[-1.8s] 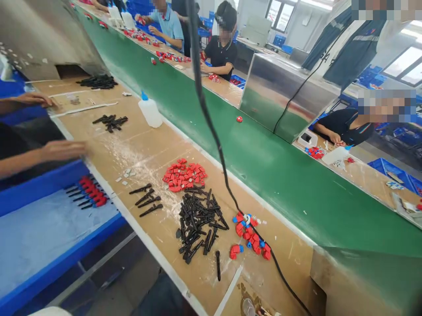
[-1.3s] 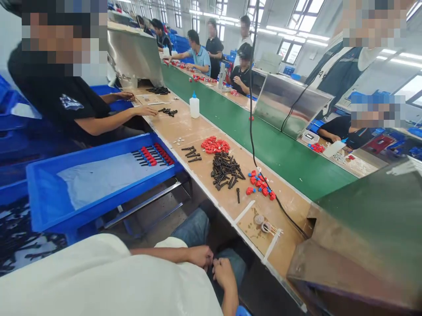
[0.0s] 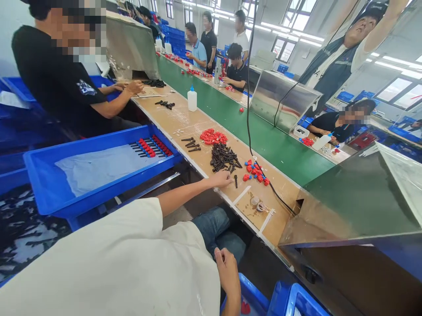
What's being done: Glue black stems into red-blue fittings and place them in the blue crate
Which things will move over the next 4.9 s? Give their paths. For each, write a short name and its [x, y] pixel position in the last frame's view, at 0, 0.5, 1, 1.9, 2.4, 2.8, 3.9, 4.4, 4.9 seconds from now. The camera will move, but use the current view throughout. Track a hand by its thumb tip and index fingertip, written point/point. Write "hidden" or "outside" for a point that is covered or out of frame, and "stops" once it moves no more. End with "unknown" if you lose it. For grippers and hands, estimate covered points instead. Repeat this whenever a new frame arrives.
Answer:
black plastic stem: [236, 181] [236, 176] [236, 191] [239, 199] [240, 199] [241, 200] [246, 204] stops
left hand: [235, 181]/[230, 184] [237, 180]/[233, 181] [239, 196]/[230, 203] [244, 197]/[240, 201] [241, 199]/[242, 198] [241, 199]/[243, 198] [250, 204]/[249, 205] [254, 203]/[253, 206] [253, 203]/[251, 207]
right hand: [216, 247]/[217, 264] [217, 232]/[216, 248] [234, 199]/[228, 205] [269, 215]/[270, 217] [267, 206]/[268, 208] [256, 207]/[253, 206] [272, 206]/[272, 211] [273, 207]/[272, 213] [267, 205]/[267, 211]

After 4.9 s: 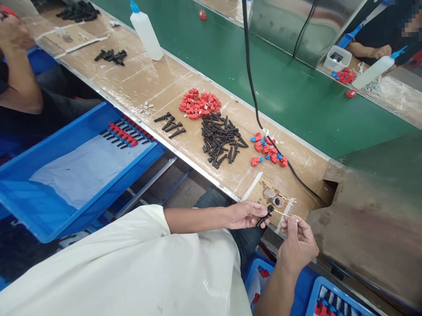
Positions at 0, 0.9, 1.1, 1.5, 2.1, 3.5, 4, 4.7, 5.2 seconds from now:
black plastic stem: [265, 216] [259, 214] [257, 215] [257, 215] [248, 203] [232, 189] [232, 185] [244, 196] [247, 206]
red-blue fitting: [256, 162] [256, 162] [256, 162] [256, 162] [256, 162] [259, 164] [282, 187] [281, 201] [268, 204]
cotton swab: [282, 213] [273, 216] [269, 216] [293, 213] hidden hidden hidden hidden hidden
left hand: [271, 215]/[268, 216] [265, 212]/[259, 214] [264, 213]/[258, 215] [263, 213]/[261, 215] [251, 200]/[250, 201] [233, 184]/[236, 186] [234, 181]/[236, 183] [248, 193]/[253, 194] [251, 203]/[252, 204]
right hand: [292, 217]/[290, 217] [277, 221]/[273, 217] [273, 222]/[270, 218] [298, 220]/[298, 217] [298, 202]/[300, 196] [258, 159]/[255, 158] [273, 193]/[284, 180] [277, 206]/[277, 201] [267, 208]/[270, 200]

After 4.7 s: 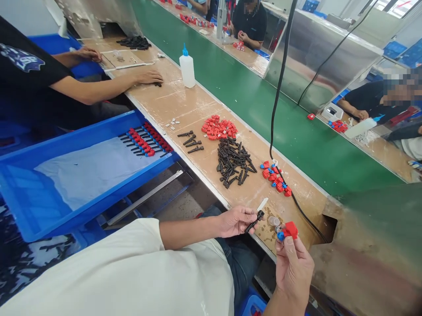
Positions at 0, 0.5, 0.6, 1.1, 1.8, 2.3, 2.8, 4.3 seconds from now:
black plastic stem: [254, 221] [257, 232] [258, 232] [257, 233] [256, 229] [253, 229] [252, 228] [264, 239]
red-blue fitting: [288, 231] [275, 232] [274, 231] [273, 232] [265, 231] [260, 230] [259, 229] [262, 246]
left hand: [259, 218]/[262, 220] [264, 229]/[260, 230] [264, 231]/[259, 232] [263, 231]/[257, 232] [260, 232]/[253, 231] [258, 232]/[250, 230] [258, 231]/[250, 230] [254, 244]/[263, 240]
right hand: [286, 235]/[284, 231] [275, 236]/[276, 228] [274, 236]/[275, 227] [272, 235]/[274, 228] [265, 233]/[267, 227] [259, 232]/[263, 226] [259, 233]/[264, 223] [258, 246]/[262, 236]

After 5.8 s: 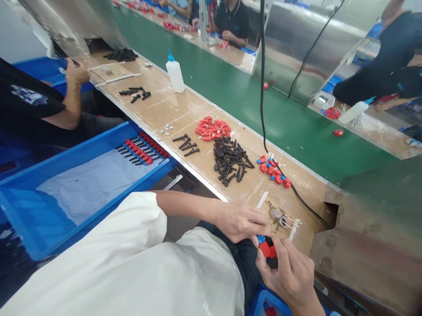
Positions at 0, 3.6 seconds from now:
left hand: [258, 245]/[266, 240] [243, 167]/[252, 165]
right hand: [262, 246]/[269, 238] [289, 294]/[289, 281]

